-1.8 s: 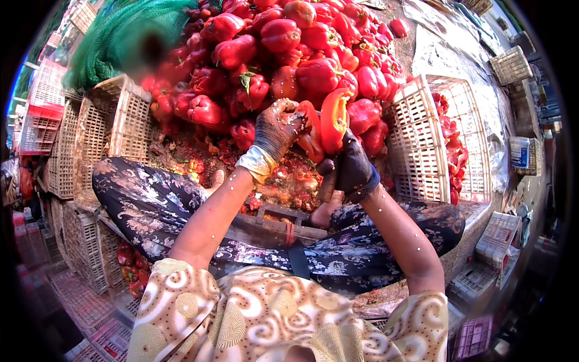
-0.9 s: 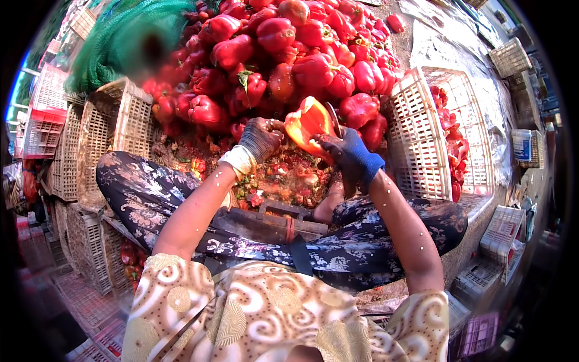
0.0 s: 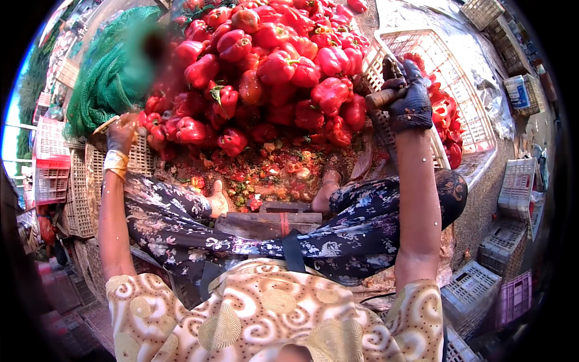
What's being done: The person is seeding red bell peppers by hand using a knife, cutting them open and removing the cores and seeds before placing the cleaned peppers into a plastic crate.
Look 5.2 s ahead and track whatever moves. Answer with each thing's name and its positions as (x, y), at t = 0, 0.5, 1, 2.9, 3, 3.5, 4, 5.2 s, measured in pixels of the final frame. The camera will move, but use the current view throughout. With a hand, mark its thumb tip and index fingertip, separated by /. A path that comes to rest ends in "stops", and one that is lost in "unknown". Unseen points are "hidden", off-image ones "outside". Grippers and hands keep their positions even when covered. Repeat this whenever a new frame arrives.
curved knife with wooden handle: (396, 92) (370, 98) (328, 104) (307, 105) (311, 112) (320, 91) (288, 125) (302, 107)
large red bell pepper: (276, 68) (276, 68) (268, 59) (269, 85) (274, 89) (281, 100) (251, 104) (283, 124)
left hand: (134, 120)/(135, 119) (239, 90)/(231, 50) (275, 62)/(269, 36) (267, 92)/(254, 77) (267, 93)/(266, 88) (238, 90)/(257, 83) (243, 107)/(250, 100) (279, 100)/(275, 95)
right hand: (406, 61)/(403, 61) (375, 51)/(354, 50) (320, 65)/(304, 72) (272, 106)/(278, 90) (276, 106)/(284, 93) (297, 84)/(293, 101) (268, 141)/(264, 103) (290, 118)/(296, 86)

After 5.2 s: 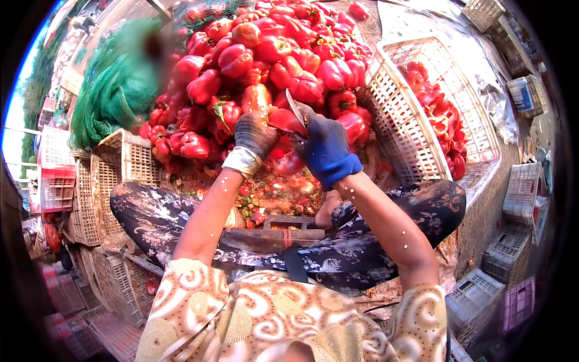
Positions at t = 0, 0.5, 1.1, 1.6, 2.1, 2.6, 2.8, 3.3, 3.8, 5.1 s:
curved knife with wooden handle: (303, 127) (352, 114) (368, 114) (442, 134) (450, 126) (438, 133) (440, 133) (409, 135) (359, 120) (348, 128)
large red bell pepper: (286, 140) (313, 116) (310, 109) (454, 93) (432, 108) stops
glossy red bell pepper: (351, 127) (351, 127) (351, 127) (351, 127) (351, 127) (351, 127) (351, 127) (356, 122) (341, 100) (311, 98)
pale pepper core: hidden (261, 155) (258, 131) (290, 62) hidden hidden hidden hidden hidden hidden
left hand: (282, 118)/(278, 113) (260, 138)/(271, 136) (269, 132)/(267, 124) (301, 63)/(300, 58) (334, 88)/(329, 79) (296, 181)/(300, 165) (339, 144)/(334, 118) (355, 141)/(342, 112) (329, 117)/(308, 96) (295, 96)/(290, 90)
right hand: (291, 138)/(297, 106) (320, 104)/(335, 79) (338, 97)/(348, 84) (466, 100)/(457, 91) (481, 101)/(472, 87) (471, 97)/(456, 81) (467, 96)/(454, 79) (433, 91)/(417, 78) (349, 119)/(343, 122) (325, 119)/(320, 117)

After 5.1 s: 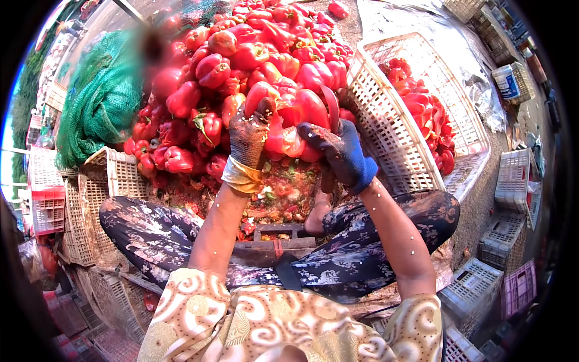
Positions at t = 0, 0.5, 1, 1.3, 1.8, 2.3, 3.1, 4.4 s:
curved knife with wooden handle: (332, 136) (336, 129) (311, 142) (311, 142) (313, 130) (343, 115) (455, 131) (441, 159)
glossy red bell pepper: (288, 118) (285, 105) (262, 113) (265, 110) (274, 111) (300, 89) (426, 111) (425, 108)
pale seedy pepper core: hidden (290, 128) (274, 138) (265, 144) (248, 155) (232, 150) (295, 149) hidden
left hand: (275, 105)/(269, 99) (255, 111)/(274, 99) (279, 145)/(286, 128) (272, 143)/(275, 130) (262, 150)/(267, 139) (246, 145)/(243, 135) (304, 153)/(301, 141) (375, 89)/(372, 80)
right hand: (307, 129)/(302, 127) (307, 127)/(305, 121) (285, 157)/(291, 113) (271, 155)/(279, 114) (277, 136)/(285, 109) (308, 113)/(319, 93) (449, 120)/(458, 106) (432, 143)/(425, 131)

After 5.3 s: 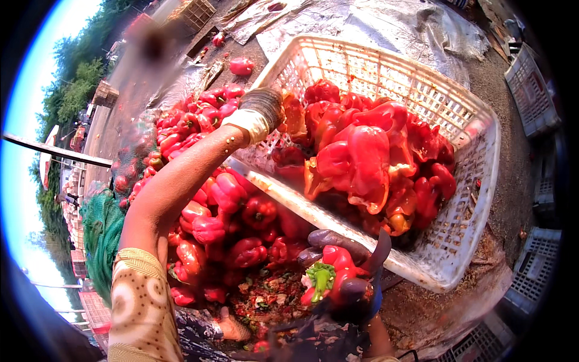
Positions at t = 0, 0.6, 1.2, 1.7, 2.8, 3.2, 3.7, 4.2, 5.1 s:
curved knife with wooden handle: (375, 267) (352, 306) (101, 305) (155, 264) (153, 292) (143, 301) (133, 308) (145, 303) (140, 314)
orange-red bell pepper: (291, 116) (153, 224) (122, 300) (122, 313) (145, 335) (142, 340) (134, 343) (144, 339) (133, 337)
red pepper top with green stem: (327, 276) (327, 282) (84, 275) hidden hidden hidden hidden hidden hidden
left hand: (278, 111)/(272, 101) (186, 207)/(181, 197) (125, 275)/(122, 264) (134, 296)/(115, 287) (168, 316)/(138, 292) (153, 305)/(135, 292) (138, 299)/(125, 291) (153, 301)/(141, 285) (120, 282)/(121, 279)
right hand: (360, 269)/(347, 228) (379, 294)/(325, 224) (57, 279)/(73, 249) (127, 264)/(144, 238) (157, 309)/(155, 286) (148, 314)/(145, 295) (133, 319)/(138, 298) (148, 311)/(151, 302) (138, 322)/(138, 299)

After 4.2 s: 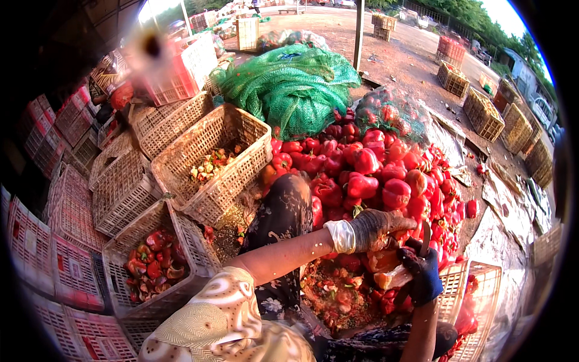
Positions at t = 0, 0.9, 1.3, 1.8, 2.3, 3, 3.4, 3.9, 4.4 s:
curved knife with wooden handle: (421, 258) (424, 263) (452, 293) (480, 326) (459, 285) (403, 264) (417, 261) (429, 270) (438, 293)
orange-red bell pepper: (389, 265) (390, 252) (446, 263) (501, 306) hidden hidden hidden hidden hidden
yellow-orange pepper piece: hidden (388, 209) (371, 186) (362, 193) (358, 181) (313, 183) (268, 179) (177, 241) hidden
left hand: (396, 244)/(409, 229) (394, 191)/(390, 186) (370, 163)/(371, 165) (364, 178)/(370, 172) (354, 163)/(362, 161) (314, 173)/(337, 173) (262, 155)/(290, 161) (162, 173)/(160, 162) (356, 213)/(354, 205)
right hand: (403, 253)/(403, 249) (406, 255)/(409, 238) (463, 271)/(456, 258) (504, 315)/(501, 309) (467, 259)/(465, 252) (389, 250)/(391, 237) (403, 247)/(404, 234) (450, 250)/(441, 240) (453, 267)/(447, 253)

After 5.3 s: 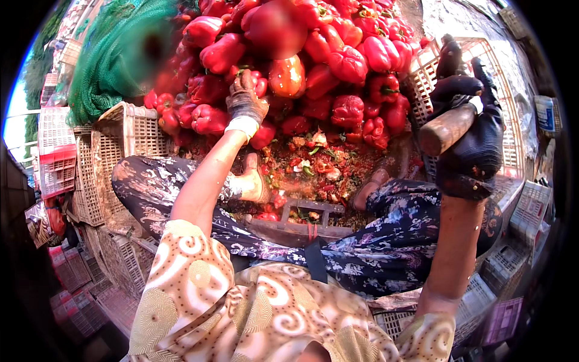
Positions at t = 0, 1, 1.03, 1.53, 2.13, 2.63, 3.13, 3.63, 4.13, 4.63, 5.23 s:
curved knife with wooden handle: (466, 113) (322, 127) (322, 127) (324, 144) (332, 115) (336, 112) (372, 125) (363, 131) (435, 138) (497, 138) (407, 141)
red bell pepper with green stem: (253, 86) (282, 91) (281, 91) (226, 81) (274, 101) (269, 123) (303, 86) (299, 105) (395, 87) (486, 87) (488, 132)
pale seedy pepper core: hidden hidden hidden hidden hidden (294, 138) (304, 119) (311, 141) (316, 157) (323, 160) (335, 150)
left hand: (267, 98)/(248, 70) (298, 105)/(260, 62) (298, 105)/(259, 62) (224, 71)/(206, 58) (283, 104)/(267, 72) (220, 97)/(257, 75) (284, 108)/(319, 113) (294, 132)/(322, 113) (322, 160)/(326, 137) (335, 165)/(336, 153) (328, 134)/(352, 138)
right hand: (472, 73)/(445, 49) (296, 124)/(292, 131) (295, 123)/(291, 129) (292, 144)/(289, 134) (291, 129)/(294, 90) (312, 107)/(299, 111) (322, 111)/(333, 70) (316, 126)/(334, 80) (416, 102)/(425, 83) (514, 101)/(511, 106) (423, 103)/(402, 107)

